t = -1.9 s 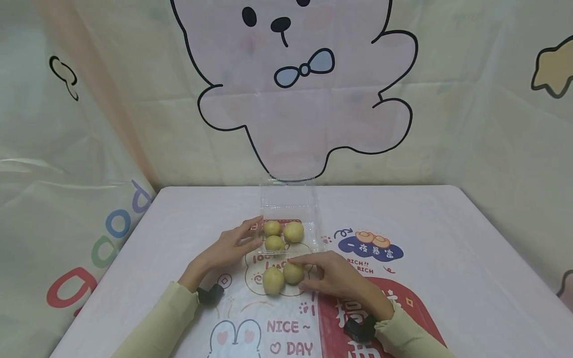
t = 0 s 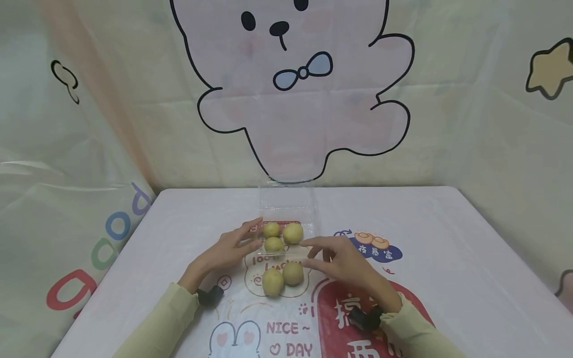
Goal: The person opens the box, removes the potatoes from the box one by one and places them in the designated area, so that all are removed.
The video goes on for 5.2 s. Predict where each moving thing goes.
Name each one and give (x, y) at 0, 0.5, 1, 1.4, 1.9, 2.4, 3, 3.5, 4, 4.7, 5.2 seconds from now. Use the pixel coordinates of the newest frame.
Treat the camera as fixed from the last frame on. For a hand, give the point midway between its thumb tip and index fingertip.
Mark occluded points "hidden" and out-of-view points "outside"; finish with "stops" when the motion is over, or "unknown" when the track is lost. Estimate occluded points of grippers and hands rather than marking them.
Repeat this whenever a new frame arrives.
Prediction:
right hand: (305, 256) (303, 239) (301, 233) (298, 232) stops

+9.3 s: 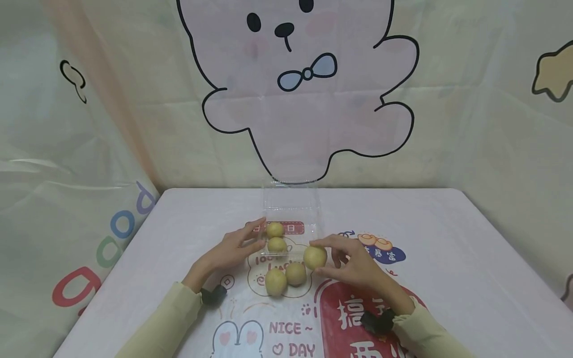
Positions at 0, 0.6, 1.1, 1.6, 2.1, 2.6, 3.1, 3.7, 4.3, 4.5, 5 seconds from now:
yellow potato: (315, 258) (317, 270) (317, 278) stops
right hand: (316, 260) (318, 271) (318, 279) (319, 285) (318, 285) (317, 285) (318, 283) (319, 279) (322, 270) (322, 268) (314, 262)

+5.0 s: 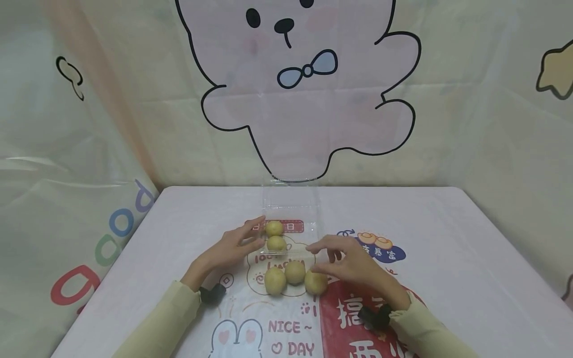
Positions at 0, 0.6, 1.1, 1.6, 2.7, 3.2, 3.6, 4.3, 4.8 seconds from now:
right hand: (314, 261) (304, 250) (301, 242) (294, 239) (283, 241) (280, 244) stops

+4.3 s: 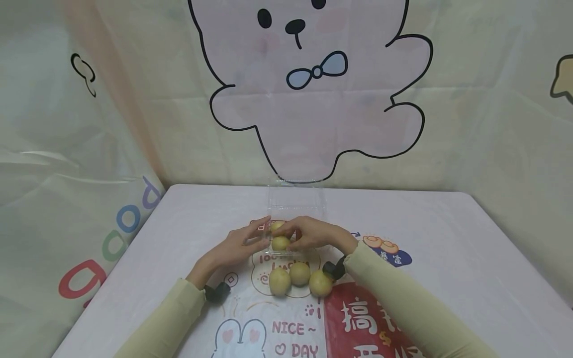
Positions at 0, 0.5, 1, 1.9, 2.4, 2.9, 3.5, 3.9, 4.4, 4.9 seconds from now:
yellow potato: (281, 244) (281, 244) (281, 244) (287, 240) (292, 239) (295, 239) (298, 241) (300, 245) (301, 251) (305, 254)
right hand: (283, 245) (283, 246) (283, 246) (291, 243) (296, 241) (297, 241) (300, 242) (303, 248) (304, 254) (307, 256)

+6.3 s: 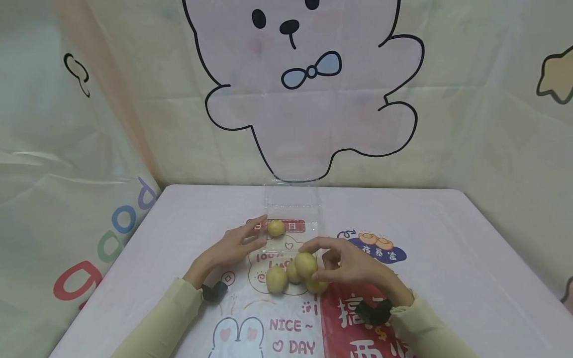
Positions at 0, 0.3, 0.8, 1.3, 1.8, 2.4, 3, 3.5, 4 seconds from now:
yellow potato: (305, 265) (304, 268) (300, 276) (297, 287) (294, 296) (293, 302) (293, 302) (292, 304) (286, 309)
right hand: (309, 268) (308, 272) (304, 280) (298, 292) (295, 301) (293, 307) (293, 307) (293, 309) (290, 313)

